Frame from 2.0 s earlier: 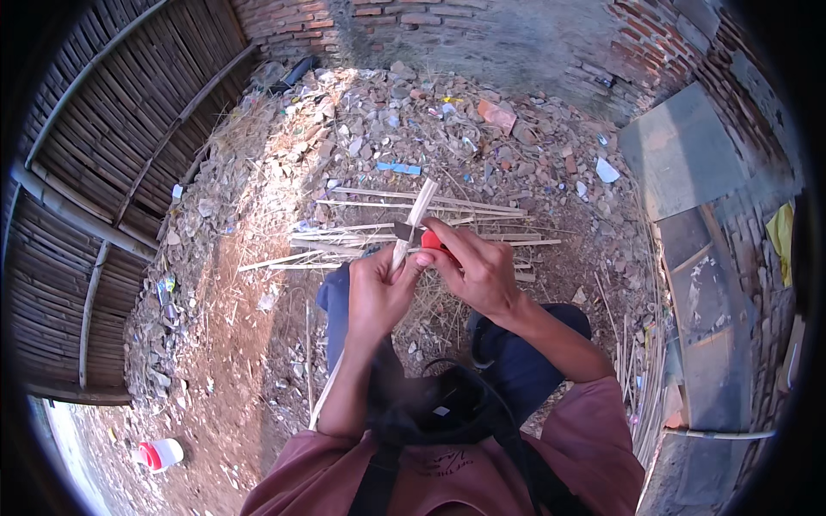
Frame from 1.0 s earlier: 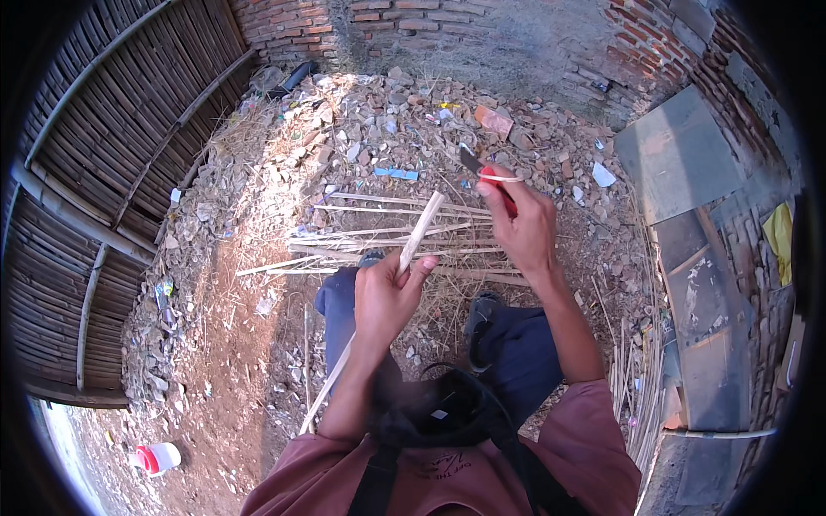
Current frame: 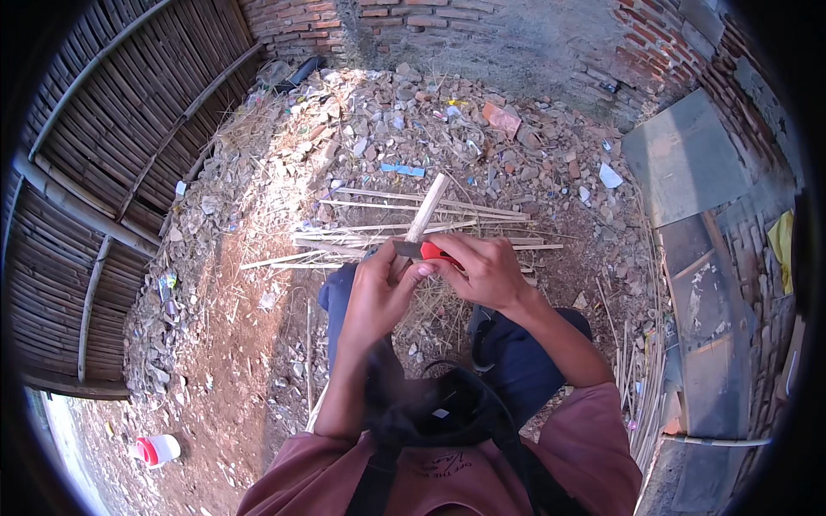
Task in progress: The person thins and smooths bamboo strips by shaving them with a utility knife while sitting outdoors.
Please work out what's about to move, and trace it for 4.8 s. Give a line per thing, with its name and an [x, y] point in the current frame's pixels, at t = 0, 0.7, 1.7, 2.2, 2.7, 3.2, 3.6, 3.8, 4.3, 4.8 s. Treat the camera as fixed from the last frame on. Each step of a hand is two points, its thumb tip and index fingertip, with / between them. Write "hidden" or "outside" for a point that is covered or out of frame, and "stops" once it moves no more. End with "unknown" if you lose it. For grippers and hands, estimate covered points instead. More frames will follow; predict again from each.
long pale bamboo strip: [416, 232] [419, 226] [419, 224] [405, 252] [422, 224] [419, 225] [407, 252] [407, 252] [407, 248] [406, 255]
red utility knife: [432, 252] [432, 247] [430, 244] [437, 238] [431, 242] [432, 241] [433, 239] [434, 237] [442, 234] [433, 244]
left hand: [427, 266]/[416, 254] [433, 256]/[415, 255] [428, 259]/[418, 246] [431, 254]/[420, 254] [433, 257]/[419, 244] [428, 262]/[421, 245] [428, 252]/[413, 258] [431, 250]/[416, 259] [434, 253]/[414, 267] [434, 259]/[423, 259]

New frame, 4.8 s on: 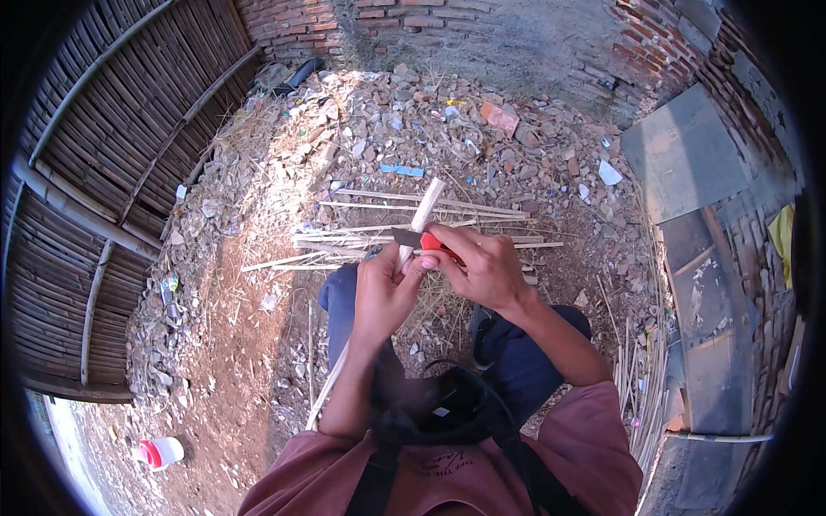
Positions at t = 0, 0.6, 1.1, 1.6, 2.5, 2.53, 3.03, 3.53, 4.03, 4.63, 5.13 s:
long pale bamboo strip: [405, 254] [409, 251] [396, 266] [401, 260] [421, 230] [422, 230] [412, 249] [403, 246] [406, 264] [420, 231] [411, 251]
red utility knife: [431, 243] [437, 236] [570, 140] [464, 225] [433, 248] [433, 248] [451, 223] [496, 198] [438, 248] [433, 250] [440, 239]
left hand: [432, 258]/[422, 258] [438, 249]/[417, 267] [415, 272]/[395, 297] [424, 270]/[411, 264] [428, 261]/[417, 260] [428, 261]/[417, 260] [439, 257]/[415, 274] [416, 256]/[407, 268] [426, 263]/[419, 265] [432, 265]/[419, 260] [433, 254]/[425, 253]
right hand: [427, 257]/[427, 226] [431, 250]/[436, 223] [555, 141]/[556, 138] [454, 234]/[459, 216] [422, 266]/[434, 240] [423, 266]/[434, 240] [442, 234]/[449, 217] [494, 199]/[499, 194] [433, 261]/[433, 236] [428, 264]/[431, 237] [430, 256]/[438, 232]

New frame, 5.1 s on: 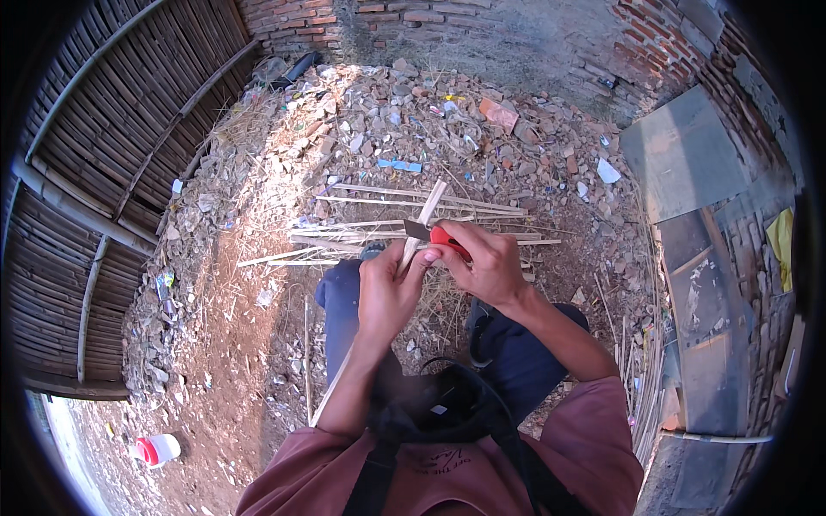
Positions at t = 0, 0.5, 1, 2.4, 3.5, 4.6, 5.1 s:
long pale bamboo strip: [410, 248] [419, 253] [409, 259] [410, 250] [408, 234] [425, 275] [434, 301]
red utility knife: [440, 236] [521, 168] [438, 243] [441, 235] [473, 190] [543, 174] [614, 183]
left hand: [433, 251]/[424, 250] [431, 265]/[418, 269] [431, 262]/[415, 261] [433, 246]/[417, 261] [397, 246]/[402, 273] [392, 327]/[391, 293] [263, 338]/[251, 306]
right hand: [430, 253]/[438, 229] [504, 175]/[510, 166] [434, 257]/[436, 234] [438, 246]/[440, 225] [464, 193]/[445, 187] [528, 166]/[511, 165] [622, 156]/[607, 149]

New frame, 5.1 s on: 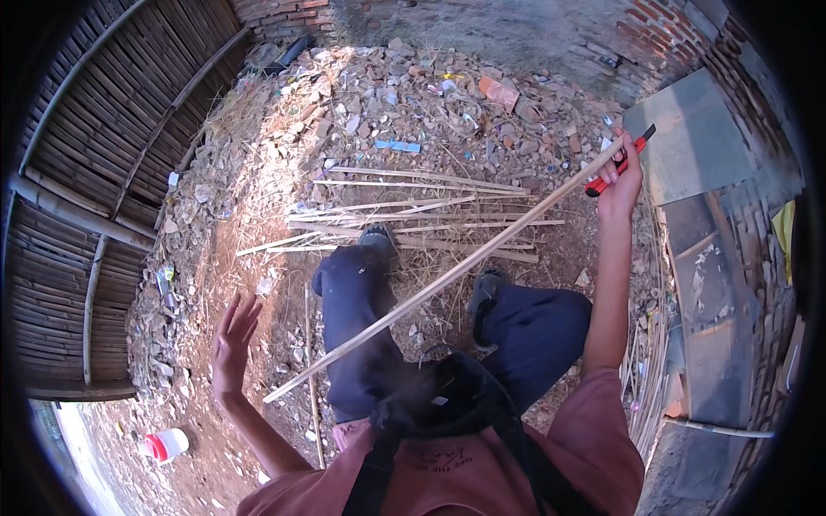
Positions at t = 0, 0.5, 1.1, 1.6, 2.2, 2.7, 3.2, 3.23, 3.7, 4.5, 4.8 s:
long pale bamboo strip: [432, 288] [441, 264] [339, 199] [412, 118] [462, 142] [463, 135] [453, 142] [454, 141] [482, 147] [437, 149] [435, 149]
red utility knife: [619, 164] [618, 160] [607, 154] [475, 192] [436, 246] [452, 223] [498, 181] [489, 186] [477, 202] [425, 254] [425, 250]
left hand: [259, 333]/[246, 300] [303, 383]/[304, 379] [281, 283]/[277, 298] [326, 276]/[338, 305] [392, 293]/[403, 319] [392, 293]/[397, 315] [378, 302]/[380, 336] [380, 301]/[382, 335] [408, 280]/[401, 274] [430, 269]/[420, 262] [430, 266]/[417, 258]
right hand: [627, 135]/[611, 127] [628, 131]/[614, 120] [607, 132]/[600, 116] [464, 202]/[466, 190] [427, 263]/[434, 238] [444, 235]/[451, 214] [485, 184]/[481, 168] [476, 193]/[472, 171] [445, 209]/[442, 196] [423, 266]/[424, 241] [425, 263]/[425, 236]

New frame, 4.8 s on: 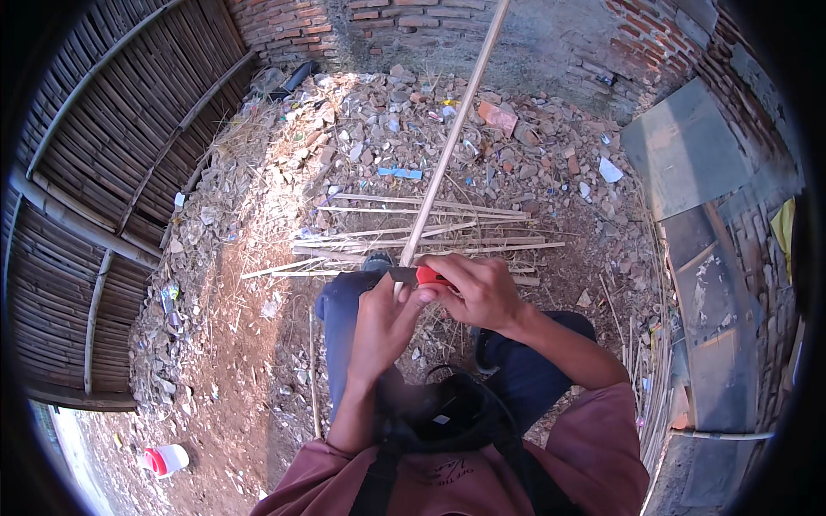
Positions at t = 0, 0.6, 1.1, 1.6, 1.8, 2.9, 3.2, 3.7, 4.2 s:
long pale bamboo strip: [436, 178] [441, 177] [455, 175] [438, 177] [432, 178] [473, 178] [435, 175] [438, 176] [442, 176]
red utility knife: [427, 275] [433, 267] [498, 185] [426, 280] [423, 281] [443, 270] [432, 282] [431, 278] [437, 270]
left hand: [432, 290]/[420, 283] [435, 279]/[422, 279] [427, 300]/[412, 313] [426, 292]/[422, 295] [424, 292]/[417, 303] [435, 295]/[422, 298] [435, 296]/[424, 290] [430, 288]/[424, 284] [433, 289]/[409, 310]
right hand: [427, 288]/[427, 261] [431, 282]/[430, 251] [485, 198]/[491, 178] [423, 290]/[427, 272] [423, 290]/[422, 272] [433, 284]/[443, 264] [427, 292]/[435, 274] [430, 287]/[433, 268] [434, 282]/[438, 262]

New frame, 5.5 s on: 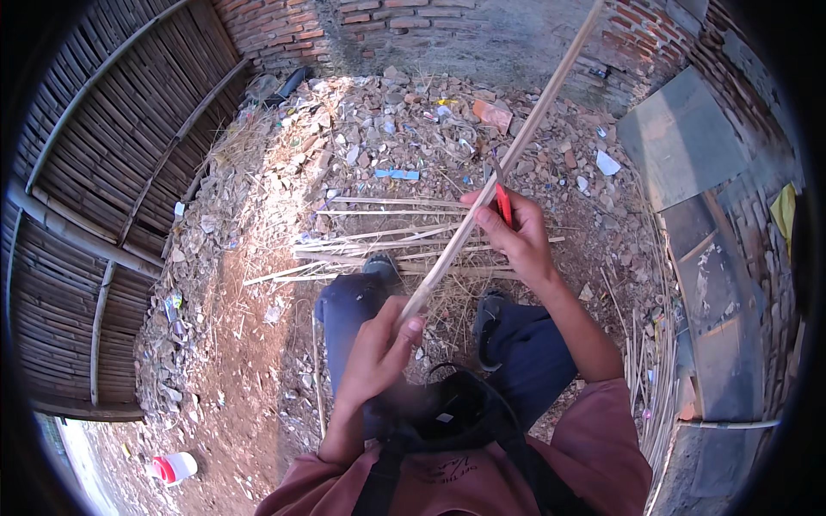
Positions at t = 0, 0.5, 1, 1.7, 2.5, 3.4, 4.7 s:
long pale bamboo strip: [485, 196] [463, 191] [431, 193] [426, 190] [430, 188] [420, 188] [435, 188]
red utility knife: [503, 203] [461, 241] [420, 285] [419, 283] [421, 275] [418, 280] [422, 275]
left hand: [418, 315]/[419, 316] [422, 306]/[421, 304] [421, 300]/[408, 286] [417, 297]/[405, 274] [415, 288]/[413, 292] [417, 292]/[409, 263] [416, 285]/[412, 275]
right hand: [476, 214]/[465, 203] [447, 257]/[450, 243] [420, 298]/[421, 276] [420, 297]/[420, 274] [417, 291]/[423, 267] [417, 294]/[415, 266] [415, 291]/[425, 264]

